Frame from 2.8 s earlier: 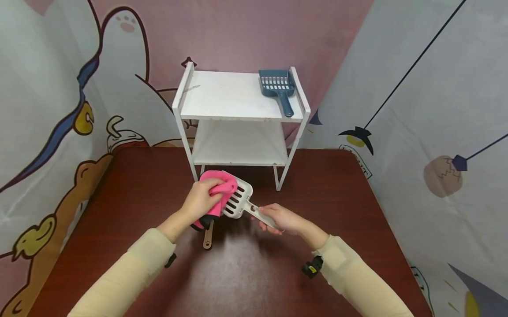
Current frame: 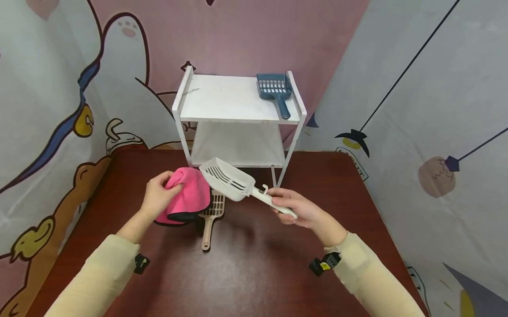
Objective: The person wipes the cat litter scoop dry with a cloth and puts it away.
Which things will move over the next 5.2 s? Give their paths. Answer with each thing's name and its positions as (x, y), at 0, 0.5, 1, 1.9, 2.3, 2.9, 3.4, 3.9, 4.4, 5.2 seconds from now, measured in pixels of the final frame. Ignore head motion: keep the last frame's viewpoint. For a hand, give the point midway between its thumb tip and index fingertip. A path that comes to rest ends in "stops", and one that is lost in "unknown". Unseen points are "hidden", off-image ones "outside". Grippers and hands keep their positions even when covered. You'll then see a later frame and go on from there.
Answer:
pink cloth with black trim: (185, 195) (181, 195) (178, 196) (177, 196) stops
white litter scoop: (240, 188) (240, 171) (241, 130) (238, 110) (238, 108) (238, 102) (243, 98) (242, 97) (241, 93) (240, 90)
left hand: (186, 182) (177, 182) (174, 182) stops
right hand: (275, 200) (278, 184) (274, 145) (265, 122) (266, 128) (260, 125) (253, 117) (251, 128) (245, 123) (248, 131)

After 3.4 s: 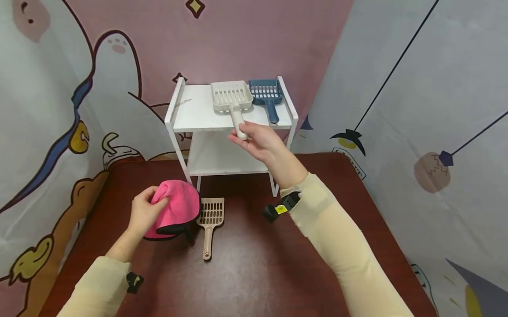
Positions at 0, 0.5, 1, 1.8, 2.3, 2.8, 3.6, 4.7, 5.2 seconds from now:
pink cloth with black trim: (175, 208) (175, 208) (174, 209) (172, 208) (168, 208) (169, 209) (163, 212) (164, 211) (171, 208)
peach litter scoop: (210, 223) (210, 223) (210, 223) (210, 223) (210, 223) (210, 223) (209, 222) (220, 215) (231, 210)
left hand: (172, 196) (172, 196) (171, 196) (169, 195) (166, 194) (165, 196) (159, 198) (159, 198) (170, 194)
right hand: (244, 123) (242, 134) (237, 130) (240, 137) (231, 190) (224, 220) (214, 232) (232, 220) (247, 217)

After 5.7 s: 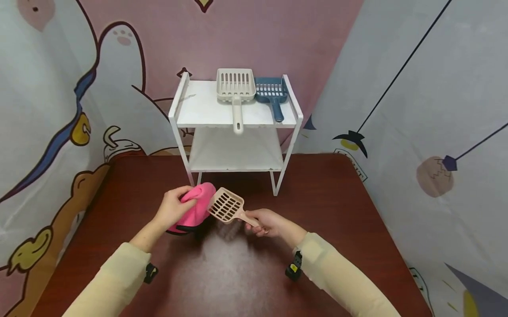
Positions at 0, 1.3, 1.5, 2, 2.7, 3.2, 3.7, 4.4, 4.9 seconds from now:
pink cloth with black trim: (193, 208) (201, 219) (190, 217) (203, 212) (202, 213) (190, 212) (185, 207) (197, 214) (201, 206)
peach litter scoop: (233, 210) (228, 218) (229, 217) (225, 220) (226, 219) (229, 220) (232, 216) (229, 215) (229, 213)
left hand: (202, 198) (219, 212) (205, 206) (218, 207) (223, 210) (200, 199) (190, 193) (212, 211) (211, 205)

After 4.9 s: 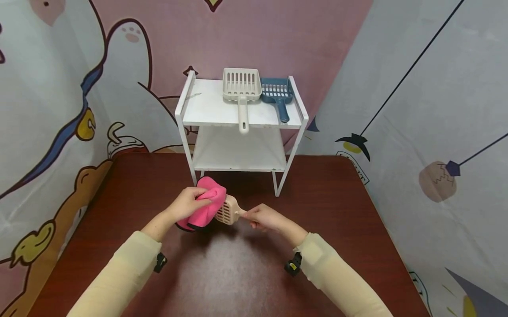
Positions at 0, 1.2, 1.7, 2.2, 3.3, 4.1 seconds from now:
pink cloth with black trim: (204, 204) (206, 215) (198, 211) (200, 222) (189, 212) (175, 205)
peach litter scoop: (233, 211) (232, 214) (236, 210) (238, 207) (236, 206) (228, 197)
left hand: (214, 203) (221, 207) (210, 202) (215, 215) (196, 194) (176, 188)
right hand: (250, 221) (247, 221) (253, 219) (254, 216) (256, 215) (255, 204)

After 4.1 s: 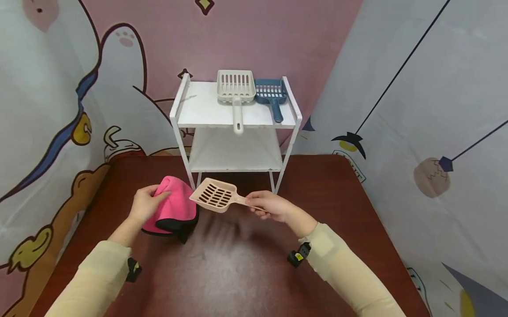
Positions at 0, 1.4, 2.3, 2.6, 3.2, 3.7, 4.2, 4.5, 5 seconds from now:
peach litter scoop: (225, 197) (208, 124) (198, 108) (198, 104) (200, 98) (199, 96) stops
right hand: (251, 204) (231, 136) (211, 122) (208, 115) (199, 119) (199, 120) (199, 119) (201, 123) (212, 140)

